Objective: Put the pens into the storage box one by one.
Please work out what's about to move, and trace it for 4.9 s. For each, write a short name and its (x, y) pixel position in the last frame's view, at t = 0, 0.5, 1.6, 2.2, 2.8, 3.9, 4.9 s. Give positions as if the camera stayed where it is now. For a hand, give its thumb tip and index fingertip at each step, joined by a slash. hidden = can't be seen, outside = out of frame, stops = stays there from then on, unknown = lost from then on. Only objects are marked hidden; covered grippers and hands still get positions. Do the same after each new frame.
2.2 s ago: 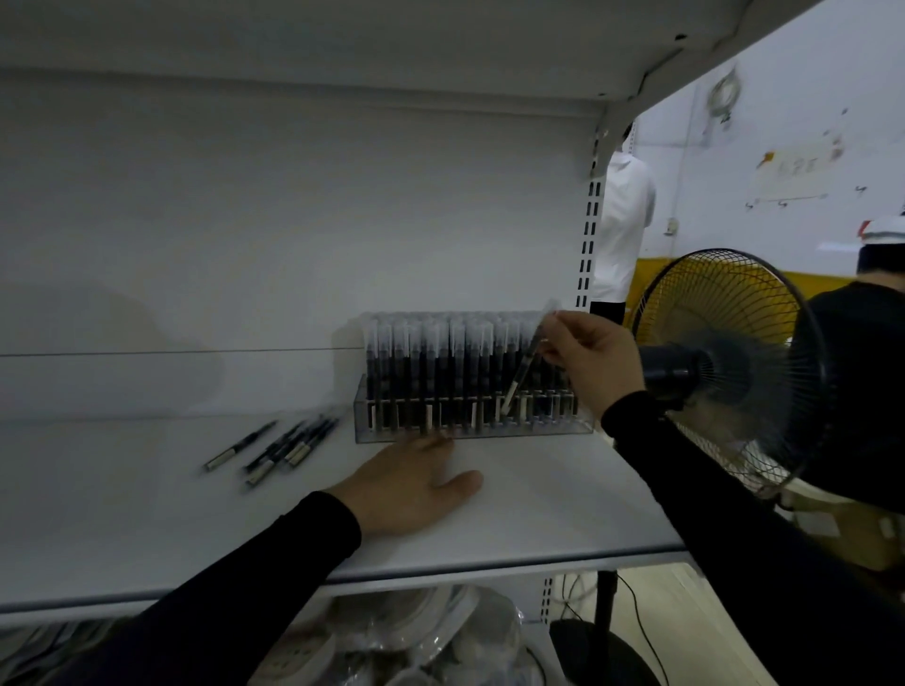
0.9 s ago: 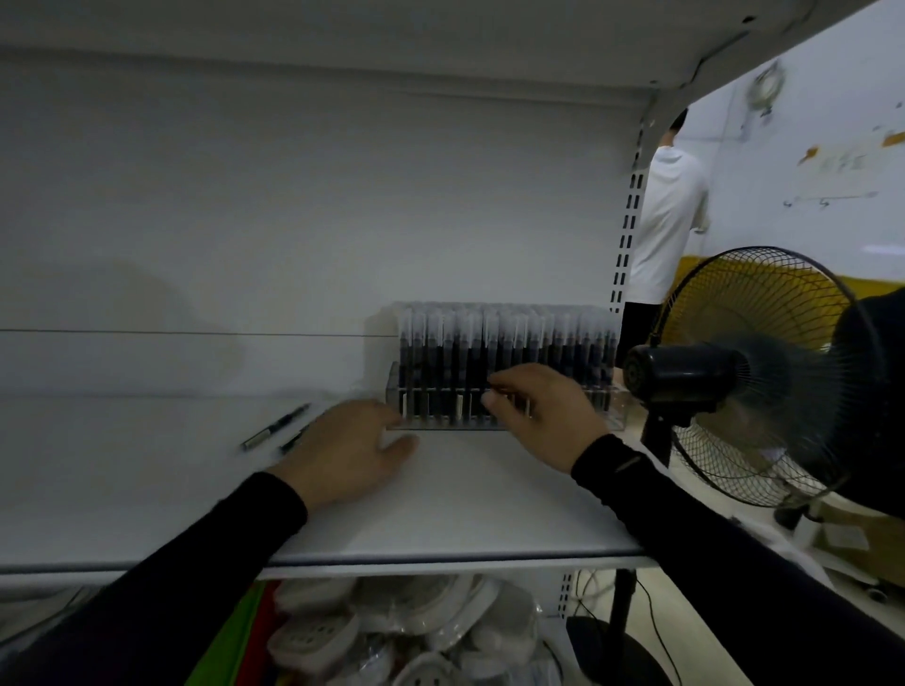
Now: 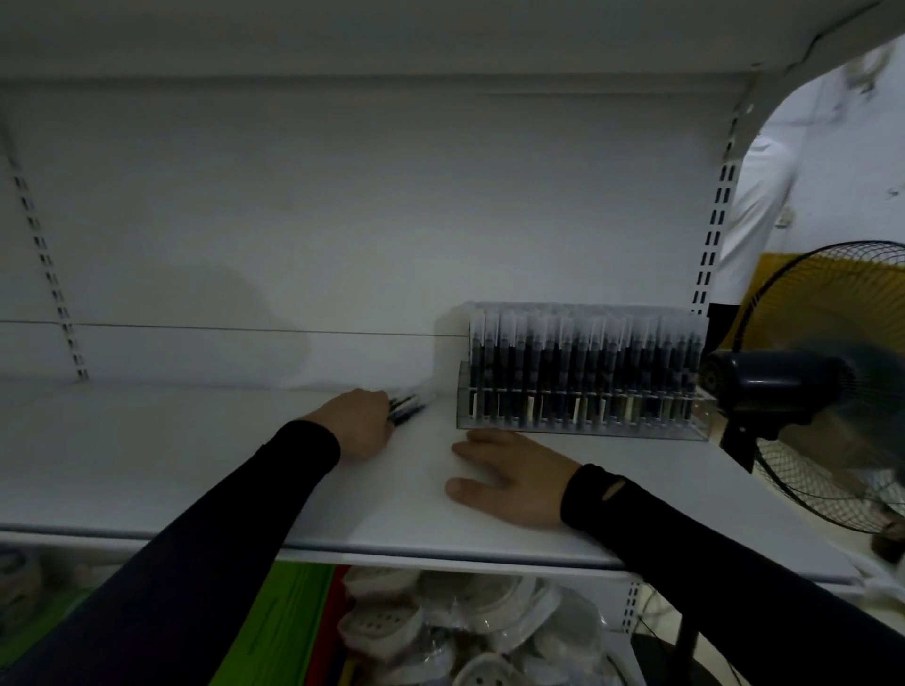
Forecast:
bunch of black pens: (393, 412) (362, 408) (552, 374) (568, 369) (572, 377) (584, 373) (584, 379)
black pen with clear cap: hidden hidden (656, 349) (639, 343) (636, 373) hidden hidden
left hand: (391, 418)/(378, 414) (364, 422)/(359, 425) (547, 395)/(559, 387) (558, 392)/(568, 383) (560, 395)/(573, 381) (568, 399)/(579, 394) (571, 402)/(583, 396)
right hand: (446, 482)/(453, 439) (452, 461)/(456, 433) (655, 316)/(667, 316) (642, 307)/(649, 306) (630, 347)/(633, 357) (696, 300)/(691, 300) (643, 340)/(632, 365)

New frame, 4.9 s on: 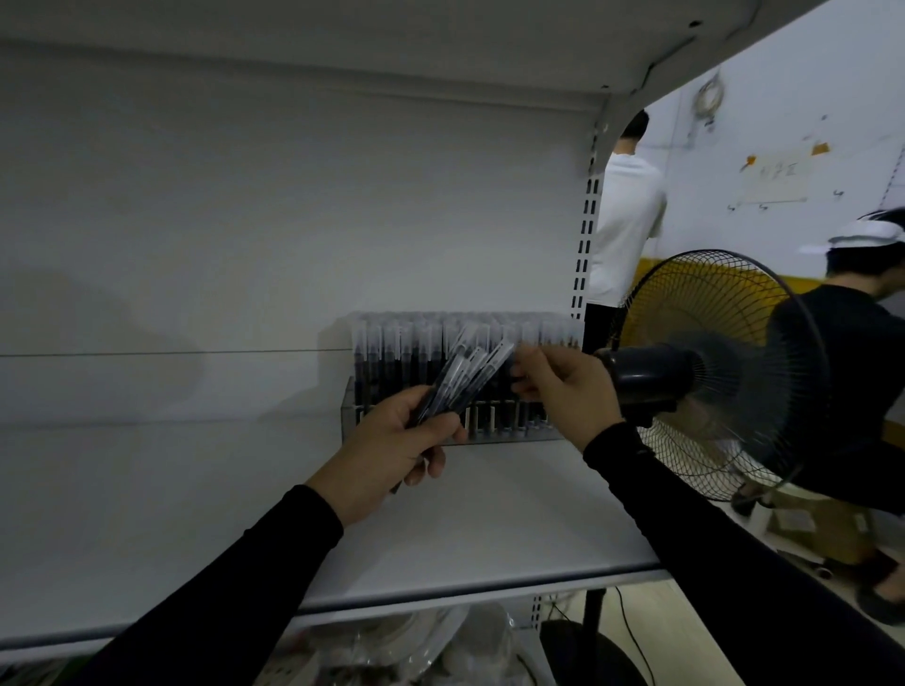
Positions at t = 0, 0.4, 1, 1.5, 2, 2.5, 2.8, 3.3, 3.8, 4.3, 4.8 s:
bunch of black pens: (443, 399) (439, 398) (447, 398) (445, 395) (442, 392) (440, 393) (440, 395) (443, 394) (452, 398) (474, 389) (483, 390)
black pen with clear cap: (477, 382) (500, 371) (556, 346) (543, 377) hidden hidden hidden hidden hidden hidden hidden
black pen with clear cap: hidden hidden hidden hidden (466, 394) (557, 361) (573, 345) (556, 375) hidden hidden hidden
black pen with clear cap: hidden hidden hidden hidden hidden hidden (450, 401) (452, 402) (462, 406) (537, 376) (584, 342)
left hand: (454, 415)/(464, 408) (453, 414)/(464, 400) (450, 414)/(464, 414) (448, 410)/(462, 410) (454, 406)/(468, 404) (447, 405)/(461, 410) (442, 411)/(463, 405) (446, 410)/(465, 408) (457, 410)/(475, 409) (486, 401)/(500, 407) (482, 409)/(489, 402)
right hand: (522, 347)/(513, 372) (527, 339)/(513, 351) (565, 311)/(566, 310) (542, 350)/(545, 353) (473, 375)/(472, 397) (578, 323)/(574, 324) (587, 302)/(586, 301) (557, 344)/(556, 349) (532, 362)/(527, 370) (587, 336)/(572, 338) (598, 296)/(588, 315)

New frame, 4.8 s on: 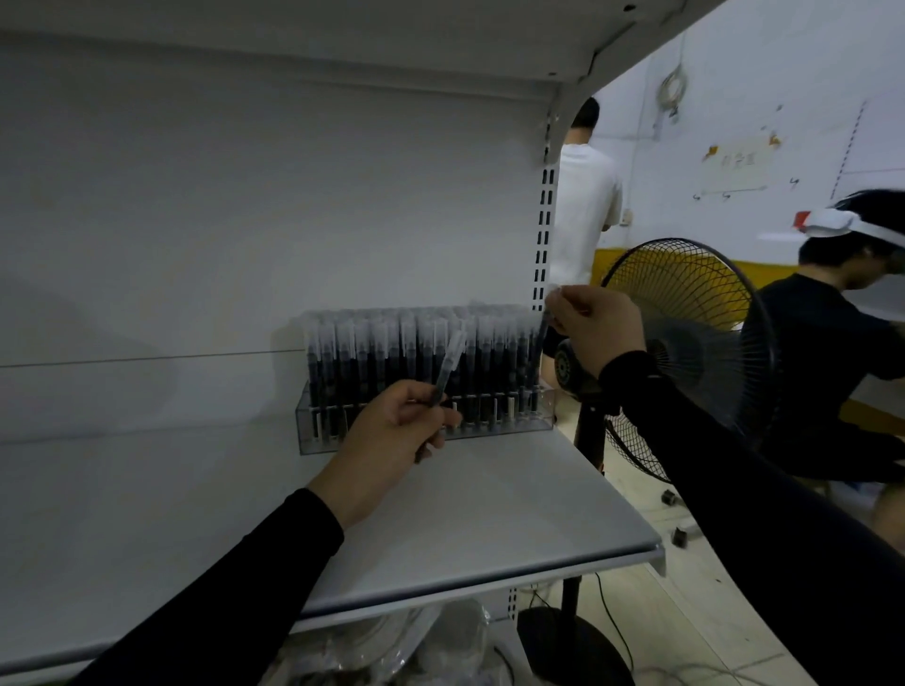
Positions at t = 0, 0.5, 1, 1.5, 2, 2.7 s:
bunch of black pens: (440, 386) (446, 396) (474, 408) (557, 355) (552, 346) (544, 369)
black pen with clear cap: (542, 334) (533, 368) hidden hidden hidden hidden
left hand: (439, 406)/(446, 399) (447, 416)/(448, 409) (483, 430)/(476, 418) (479, 492)/(446, 440) stops
right hand: (554, 287)/(546, 306) (531, 329)/(532, 350) (493, 370)/(483, 378) (580, 310)/(567, 320) (563, 304)/(558, 322) (554, 330)/(552, 343)

